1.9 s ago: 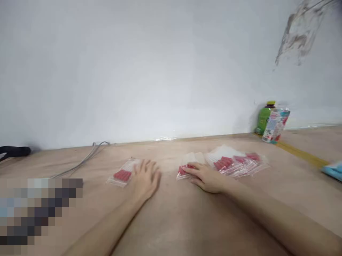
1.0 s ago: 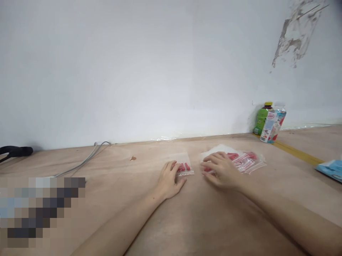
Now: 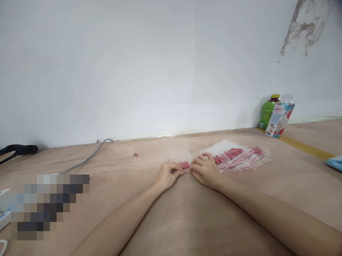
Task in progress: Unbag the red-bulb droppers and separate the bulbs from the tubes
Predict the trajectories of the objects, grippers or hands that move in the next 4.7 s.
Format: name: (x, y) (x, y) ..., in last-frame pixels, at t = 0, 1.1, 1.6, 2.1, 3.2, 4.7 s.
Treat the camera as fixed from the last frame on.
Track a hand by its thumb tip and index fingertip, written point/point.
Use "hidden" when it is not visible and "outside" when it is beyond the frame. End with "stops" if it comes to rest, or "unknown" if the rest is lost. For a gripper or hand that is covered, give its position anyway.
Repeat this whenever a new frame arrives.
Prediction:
clear zip bag: (182, 162) (179, 176) (180, 176) (179, 176) (163, 171) (159, 178)
bunch of three red-bulb droppers: hidden hidden hidden (184, 176) (195, 155) (181, 164)
pair of red-bulb droppers: hidden hidden hidden hidden (163, 173) (158, 182)
left hand: (184, 171)/(185, 172) (175, 162)/(179, 159) (175, 181)/(179, 170) (176, 181)/(177, 169) (156, 175)/(161, 165) (154, 175)/(163, 171)
right hand: (192, 169)/(191, 171) (194, 180)/(195, 184) (196, 171)/(188, 168) (188, 175)/(187, 171) (198, 154)/(197, 150) (167, 181)/(168, 186)

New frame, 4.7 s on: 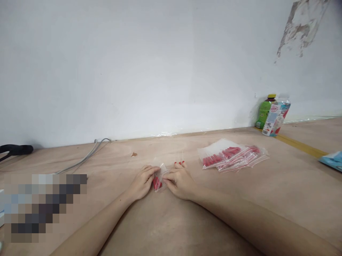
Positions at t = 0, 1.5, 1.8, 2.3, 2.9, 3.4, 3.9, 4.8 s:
clear zip bag: (158, 177) (158, 179) (157, 178) (144, 171) (139, 166) (138, 162) (139, 162) (135, 166)
clear zip bag: (211, 157) (211, 157) (211, 157) (211, 157) (211, 157) (211, 157) (212, 156) (175, 199)
pair of red-bulb droppers: (157, 181) (158, 189) (157, 188) (178, 169) (168, 163) (171, 163) stops
left hand: (153, 174)/(162, 170) (154, 177)/(157, 168) (153, 177)/(158, 168) (138, 168)/(145, 163) (140, 169)/(146, 162) (146, 170)/(146, 161) (145, 170)/(146, 159) (175, 181)/(180, 172)
right hand: (166, 180)/(167, 185) (157, 199)/(154, 192) (158, 196)/(156, 196) (186, 176)/(179, 172) (166, 168)/(168, 167) (203, 154)/(204, 155) (215, 162)/(210, 162) (188, 181)/(184, 188)

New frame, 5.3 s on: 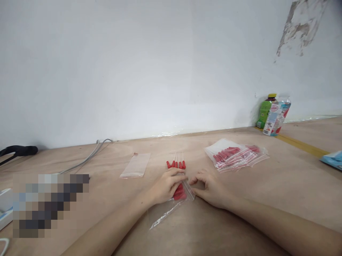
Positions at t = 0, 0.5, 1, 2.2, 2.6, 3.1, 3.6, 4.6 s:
pair of red-bulb droppers: hidden hidden hidden hidden (176, 187) (186, 177) (190, 150) (164, 166)
left hand: (179, 181)/(190, 179) (183, 183)/(187, 185) (184, 185)/(184, 189) (175, 200)/(177, 177) (176, 202)/(178, 176) (174, 201)/(175, 177) (165, 175)/(166, 167) (156, 153)/(159, 153)
right hand: (193, 189)/(191, 188) (191, 189)/(190, 192) (191, 188)/(191, 192) (185, 191)/(181, 189) (179, 194)/(178, 185) (188, 181)/(187, 175) (195, 147)/(194, 143) (193, 174)/(192, 174)

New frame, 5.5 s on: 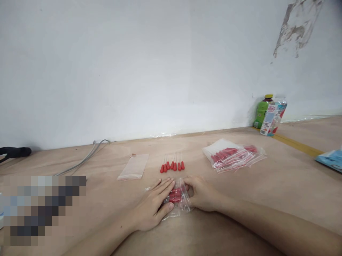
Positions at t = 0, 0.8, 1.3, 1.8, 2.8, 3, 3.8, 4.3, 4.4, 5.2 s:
clear zip bag: (170, 199) (171, 202) (173, 202) (171, 204) (166, 204) (166, 204) (166, 204) (166, 204) (166, 204) (165, 208)
bunch of three red-bulb droppers: (175, 196) (181, 199) (193, 194) (204, 160) (166, 162) stops
left hand: (172, 205)/(176, 181) (172, 207)/(177, 182) (172, 207)/(177, 182) (172, 212)/(179, 187) (150, 152)/(160, 153) (158, 154)/(161, 153) (166, 164)/(165, 159) (164, 167)/(164, 157) (171, 186)/(177, 172) (168, 190)/(163, 191)
right hand: (181, 206)/(182, 195) (185, 209)/(184, 199) (193, 202)/(188, 196) (203, 157)/(203, 159) (160, 167)/(163, 155) (179, 164)/(178, 164) (201, 180)/(199, 181) (192, 208)/(181, 186) (193, 220)/(177, 195) (230, 159)/(223, 156)

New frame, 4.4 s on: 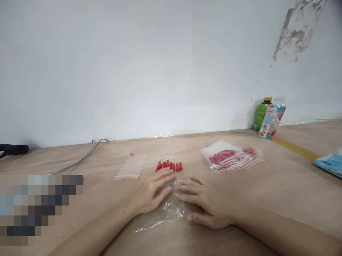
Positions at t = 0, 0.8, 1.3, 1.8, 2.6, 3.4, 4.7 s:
clear zip bag: (162, 206) (162, 209) (132, 168) (127, 166) stops
clear zip bag: (223, 159) (222, 159) (222, 160) (207, 196) (195, 196) (189, 194) (191, 196)
left hand: (169, 187)/(175, 173) (166, 191)/(160, 191) (129, 159)/(123, 158) (150, 166)/(146, 166) (179, 190)/(173, 180) (170, 188)/(168, 180) (185, 201)/(187, 196)
right hand: (190, 222)/(175, 196) (228, 161)/(221, 157) (216, 159)/(220, 164) (193, 197)/(201, 207) (178, 189)/(180, 195) (179, 186)/(182, 192) (200, 200)/(192, 183)

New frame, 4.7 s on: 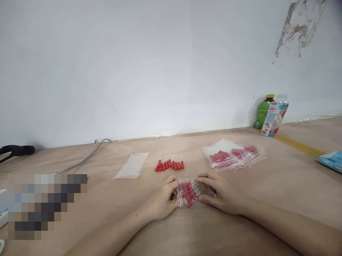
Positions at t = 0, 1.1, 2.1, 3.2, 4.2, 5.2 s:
small bunch of red-bulb droppers: (188, 189) (175, 188) (165, 160) (160, 164) stops
small bunch of red-bulb droppers: hidden (190, 198) (190, 196) (190, 196) (188, 195) (182, 191)
left hand: (187, 199)/(189, 194) (176, 191)/(180, 185) (169, 163)/(168, 159) (156, 164)/(155, 161) (193, 202)/(190, 200) (177, 192)/(184, 192)
right hand: (202, 198)/(194, 181) (202, 196)/(193, 180) (201, 196)/(193, 182) (202, 197)/(194, 183) (199, 191)/(195, 184) (200, 196)/(193, 185)

